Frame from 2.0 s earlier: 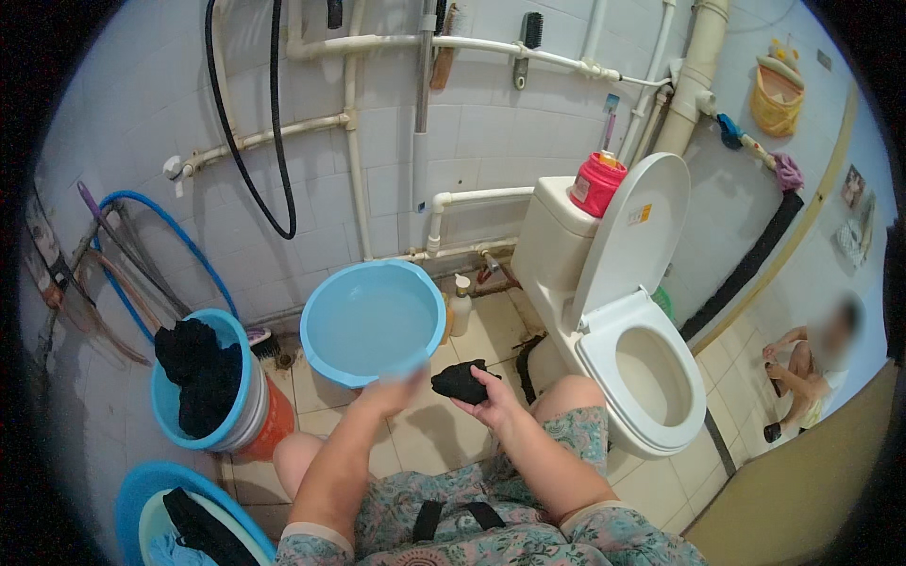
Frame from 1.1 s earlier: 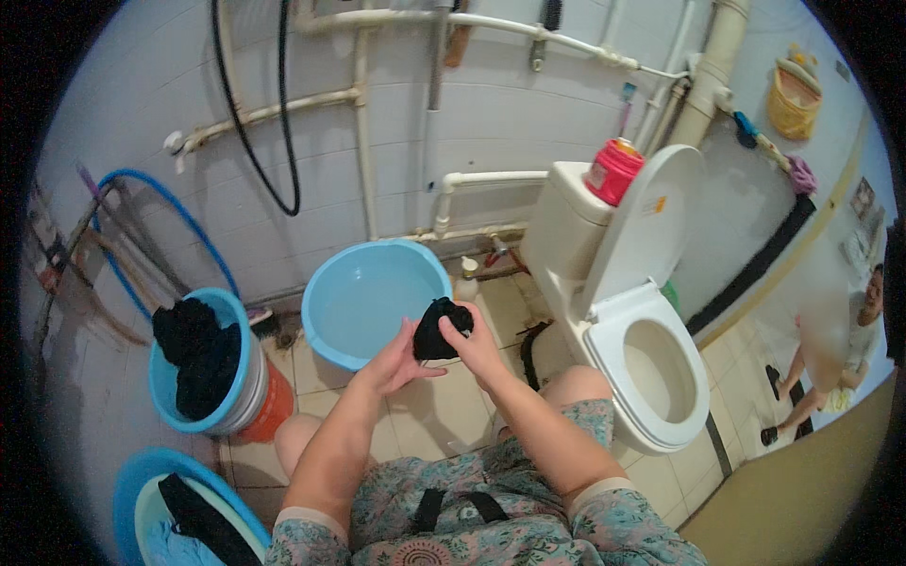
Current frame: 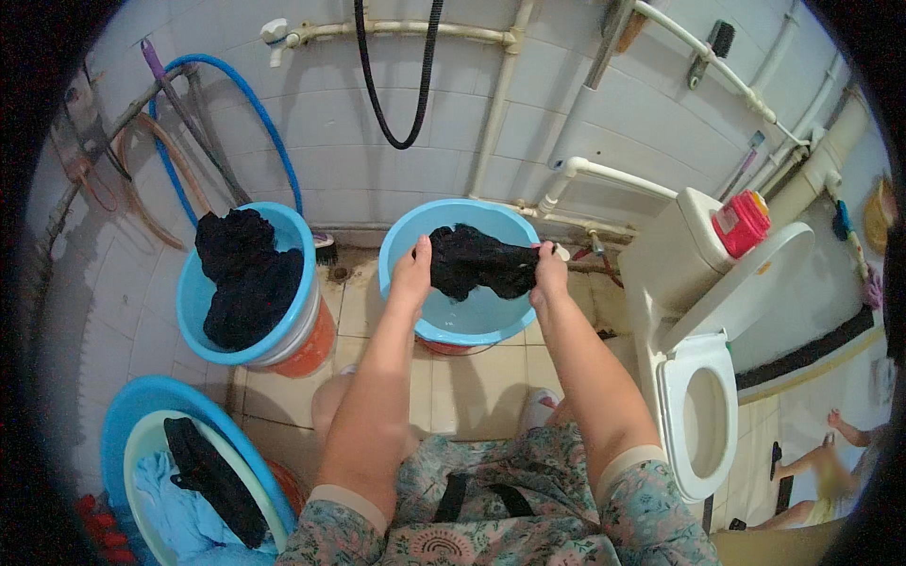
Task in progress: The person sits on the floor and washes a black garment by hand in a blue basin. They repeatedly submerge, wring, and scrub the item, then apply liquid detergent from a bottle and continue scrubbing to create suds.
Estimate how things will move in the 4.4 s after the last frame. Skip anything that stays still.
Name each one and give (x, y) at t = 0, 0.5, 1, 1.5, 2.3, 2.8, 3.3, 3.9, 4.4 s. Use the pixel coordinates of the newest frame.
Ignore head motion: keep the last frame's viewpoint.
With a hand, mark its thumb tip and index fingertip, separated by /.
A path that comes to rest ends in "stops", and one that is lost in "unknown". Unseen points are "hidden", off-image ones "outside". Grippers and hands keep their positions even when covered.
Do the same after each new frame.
small black garment: (481, 263) (455, 280) (460, 314) (480, 282) (492, 285) (477, 274) (479, 287) (488, 284) (470, 296)
left hand: (431, 238)/(433, 247) (415, 236)/(412, 237) (427, 242)/(425, 236) (463, 253)/(479, 263) (477, 259)/(492, 263) (464, 259)/(487, 262) (459, 253)/(460, 245) (466, 251)/(497, 259) (459, 273)/(479, 272)
right hand: (545, 239)/(528, 242) (463, 279)/(473, 257) (470, 321)/(469, 305) (470, 313)/(469, 289) (506, 249)/(503, 252) (478, 276)/(484, 261) (492, 254)/(479, 253) (486, 272)/(490, 260) (466, 290)/(469, 274)

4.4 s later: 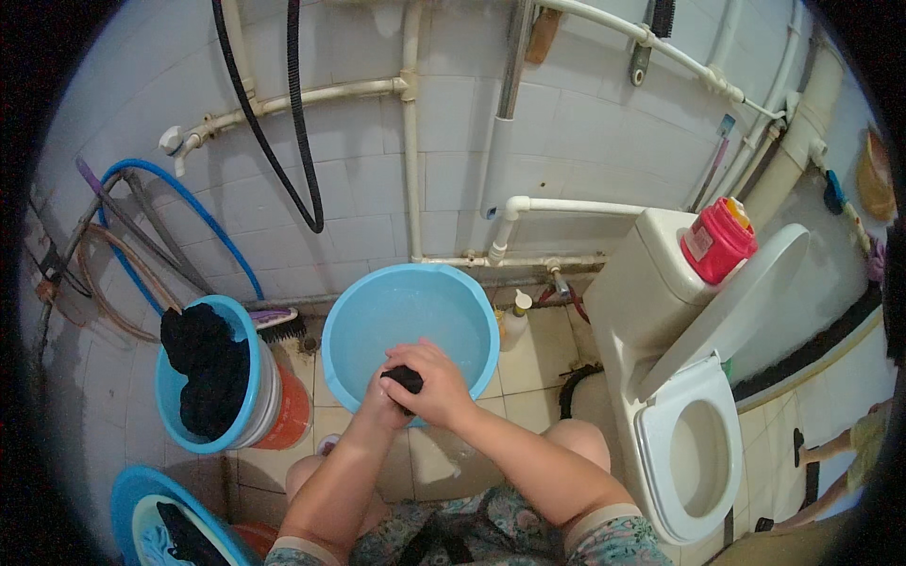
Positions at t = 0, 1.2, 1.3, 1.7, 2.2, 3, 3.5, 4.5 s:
small black garment: (403, 382) (420, 388) (423, 387) (428, 388) (430, 385) (435, 375) (430, 375) (430, 386)
left hand: (395, 354)/(416, 351) (436, 399)/(439, 381) (439, 398)/(441, 382) (445, 400)/(450, 383) (445, 390)/(449, 379) (450, 395)/(454, 375) (445, 394)/(448, 380) (452, 405)/(452, 394)
right hand: (390, 382)/(393, 364) (409, 351)/(396, 342) (411, 351)/(399, 344) (417, 352)/(408, 348) (419, 345)/(413, 341) (425, 333)/(424, 331) (420, 340)/(420, 327) (413, 347)/(411, 349)

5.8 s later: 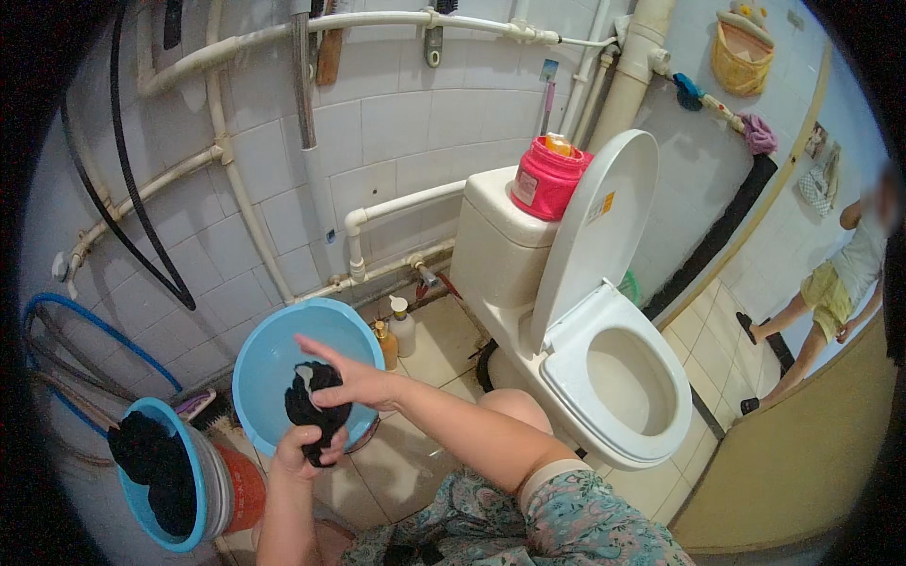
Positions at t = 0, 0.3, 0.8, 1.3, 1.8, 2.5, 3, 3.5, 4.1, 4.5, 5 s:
small black garment: (314, 408) (340, 416) (337, 392) (403, 358) (661, 245) (345, 404) (328, 394) (294, 367) (307, 373) (316, 401) (288, 343)
left hand: (318, 426)/(337, 412) (352, 432)/(367, 424) (368, 408)/(353, 390) (327, 433)/(318, 417) (313, 413)/(306, 400) (313, 390)/(318, 379) (302, 373)/(309, 365) (256, 377)/(249, 367) (330, 432)/(322, 409) (287, 377)/(289, 376) (222, 315)/(240, 301)
right hand: (317, 401)/(295, 351) (313, 388)/(310, 390) (322, 375)/(330, 373) (417, 312)/(428, 292) (700, 221)/(697, 217) (363, 353)/(344, 361) (340, 357)/(326, 367) (349, 370)/(347, 346) (351, 365)/(342, 353) (341, 362)/(337, 354) (318, 391)/(332, 348)

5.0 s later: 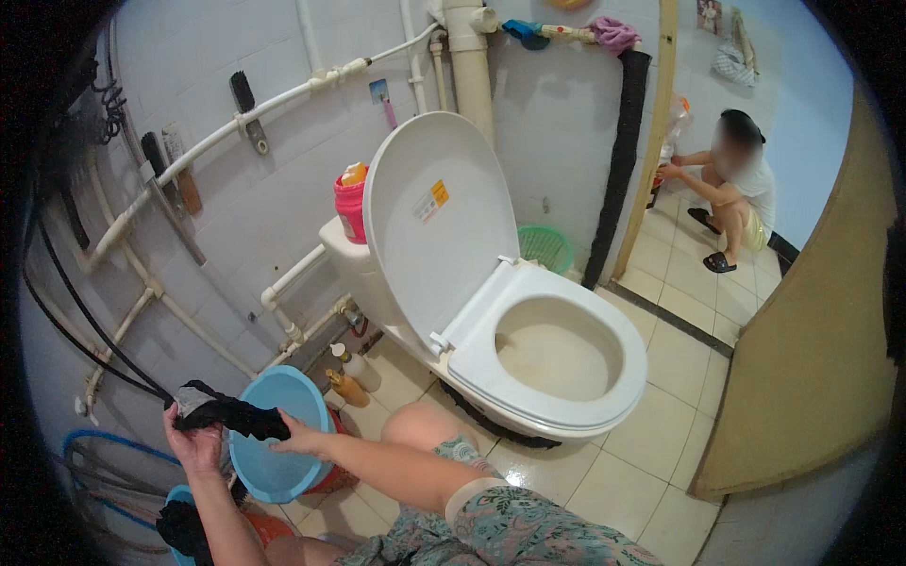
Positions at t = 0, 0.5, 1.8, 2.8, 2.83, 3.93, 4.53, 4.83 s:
small black garment: (231, 413) (264, 430) (271, 443) (269, 433) (269, 437) (271, 455) (253, 446) (262, 449)
left hand: (176, 405)/(184, 393) (226, 438)/(237, 432) (253, 436)/(271, 424) (225, 465)/(232, 459) (223, 466)/(230, 459) (209, 458)/(218, 451) (214, 438)/(220, 437) (223, 435)/(230, 434)
right hand: (269, 443)/(277, 408) (276, 410)/(267, 395) (257, 434)/(256, 431) (287, 368)/(288, 365) (288, 370)/(289, 368) (289, 406)/(293, 383) (262, 414)/(259, 416) (258, 412)/(256, 416)

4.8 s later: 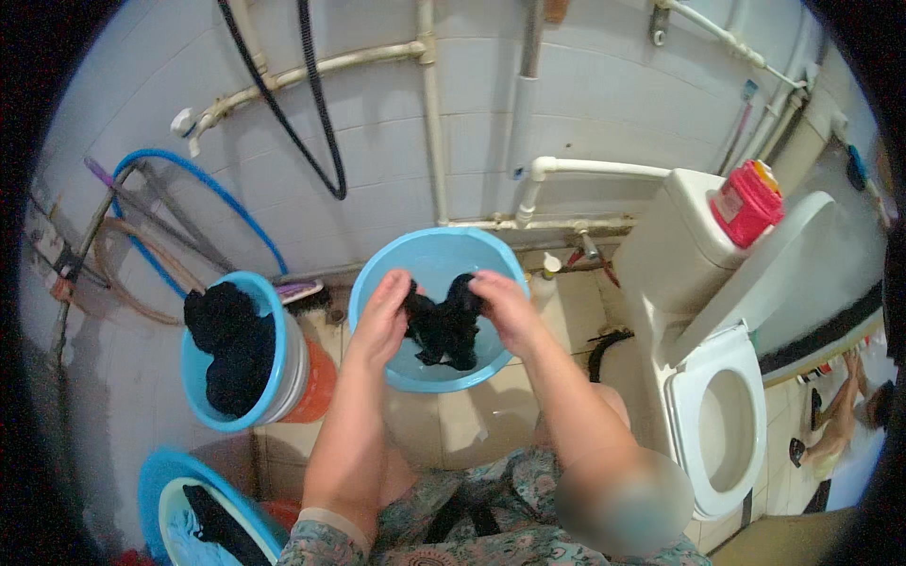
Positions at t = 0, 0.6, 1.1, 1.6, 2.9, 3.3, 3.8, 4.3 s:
small black garment: (443, 325) (453, 338) (450, 329) (443, 327) (416, 315) (427, 321) (397, 304) hidden
yellow soap bar: (766, 178) (766, 178) (763, 181) (760, 184) (460, 298) (447, 294) (416, 315) (408, 323)
left hand: (399, 275)/(407, 279) (441, 291)/(446, 295) (437, 284)/(443, 285) (421, 281)/(427, 280) (393, 277)/(408, 278) (414, 285)/(434, 274) (407, 298)/(434, 281) (409, 322)/(430, 296)
right hand: (472, 283)/(462, 283) (621, 233)/(619, 218) (753, 171)/(763, 168) (761, 168)/(766, 160) (482, 276)/(462, 286) (456, 288)/(458, 274) (397, 332)/(430, 283) (388, 343)/(416, 295)

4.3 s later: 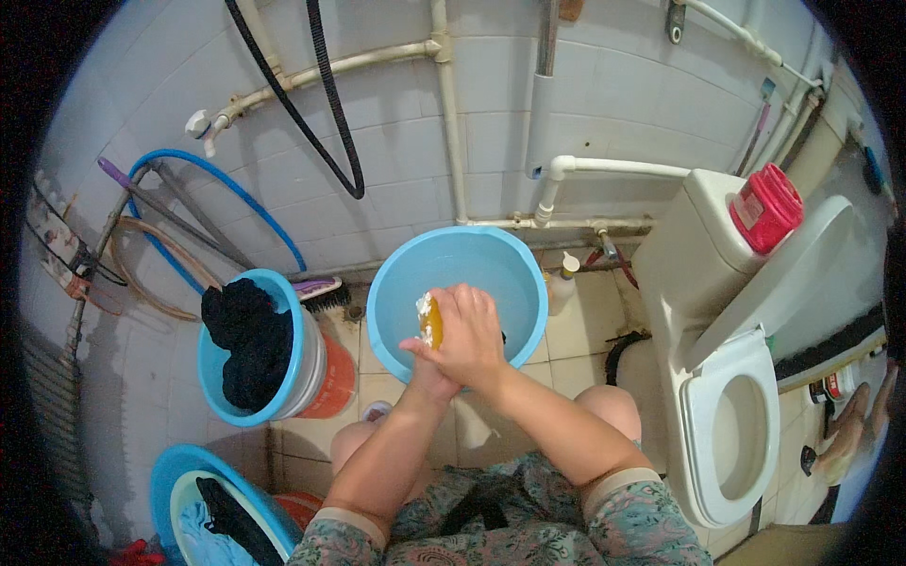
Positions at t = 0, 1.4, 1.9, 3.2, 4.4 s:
small black garment: hidden (478, 314) (468, 322) (451, 319) (439, 313)
yellow soap bar: (430, 321) (424, 344) (420, 357) (796, 164) (789, 186)
left hand: (431, 320)/(453, 295) (430, 299)/(462, 283) (432, 299)/(465, 289) (411, 289)/(432, 272) (423, 274)/(435, 269)
right hand: (409, 341)/(439, 293) (411, 354)/(433, 303) (409, 376)/(418, 324) (785, 127)/(800, 124) (465, 334)/(463, 313)

